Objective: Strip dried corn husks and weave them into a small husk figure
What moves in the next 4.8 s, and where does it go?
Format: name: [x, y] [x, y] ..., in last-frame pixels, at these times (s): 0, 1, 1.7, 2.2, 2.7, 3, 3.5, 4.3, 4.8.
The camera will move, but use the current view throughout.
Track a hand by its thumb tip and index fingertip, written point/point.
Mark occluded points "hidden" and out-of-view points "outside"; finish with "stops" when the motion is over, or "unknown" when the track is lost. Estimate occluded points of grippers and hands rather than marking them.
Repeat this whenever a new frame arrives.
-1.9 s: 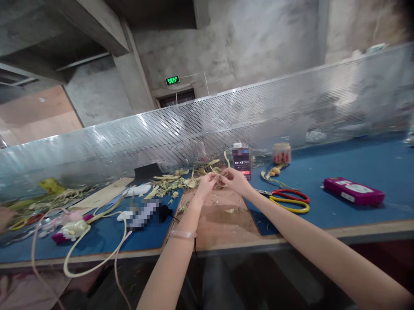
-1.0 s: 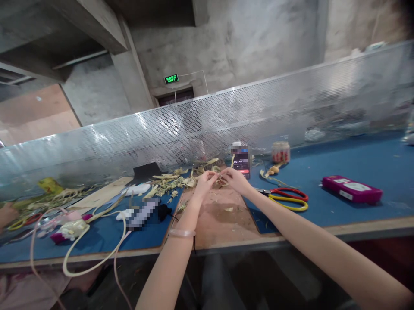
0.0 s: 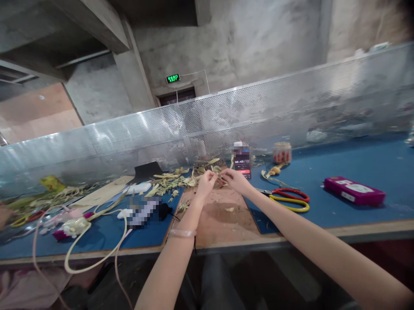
left hand: [219, 174]/[217, 179] [219, 173]/[219, 177] [222, 177]/[221, 179] [221, 177]/[220, 178] [221, 177]/[221, 179] [220, 176]/[221, 179] [220, 176]/[220, 177] [221, 180]/[222, 178] [222, 182]/[222, 181]

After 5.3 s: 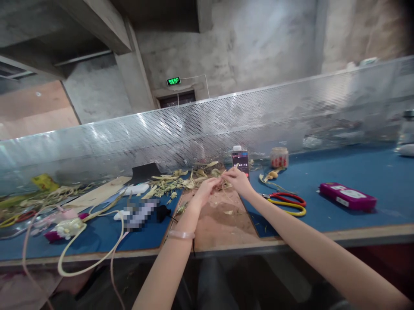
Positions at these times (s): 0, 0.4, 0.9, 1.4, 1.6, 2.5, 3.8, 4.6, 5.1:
left hand: [221, 181]/[223, 183] [224, 186]/[224, 185] [222, 184]/[221, 182] [221, 184]/[220, 181] [220, 184]/[221, 180] [216, 180]/[215, 180] [215, 176]/[214, 174] stops
right hand: [223, 176]/[221, 177] [224, 177]/[222, 179] [224, 180]/[224, 184] [225, 181]/[224, 182] [222, 185]/[216, 178] [222, 182]/[219, 179] [220, 179]/[223, 171] [218, 187]/[219, 192] [223, 174]/[221, 176]

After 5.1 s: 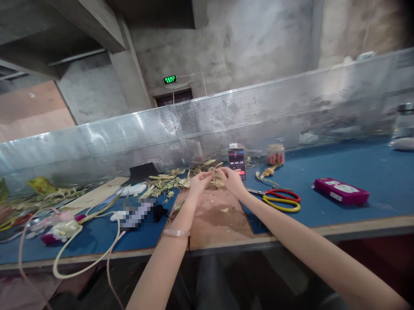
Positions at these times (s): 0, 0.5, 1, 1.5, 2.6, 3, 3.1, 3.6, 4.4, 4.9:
left hand: [213, 177]/[212, 173] [217, 181]/[218, 178] [212, 176]/[212, 173] [214, 177]/[212, 176] [215, 179]/[215, 176] [213, 178]/[214, 176] [214, 178]/[214, 176] [213, 178]/[212, 176] [217, 182]/[216, 179] [219, 183]/[217, 182]
right hand: [218, 172]/[216, 174] [220, 172]/[219, 175] [221, 173]/[220, 161] [217, 179]/[215, 176] [218, 180]/[216, 174] [219, 178]/[218, 178] stops

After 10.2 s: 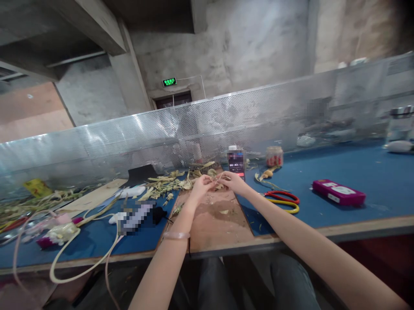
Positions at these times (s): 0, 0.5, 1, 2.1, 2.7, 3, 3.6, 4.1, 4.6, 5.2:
left hand: [216, 182]/[212, 181] [217, 184]/[217, 180] [217, 184]/[217, 179] [219, 187]/[218, 183] [219, 189]/[220, 185] [219, 190]/[220, 188] [219, 192]/[219, 192] [219, 192]/[221, 192] [217, 186]/[217, 188] [218, 186]/[217, 187]

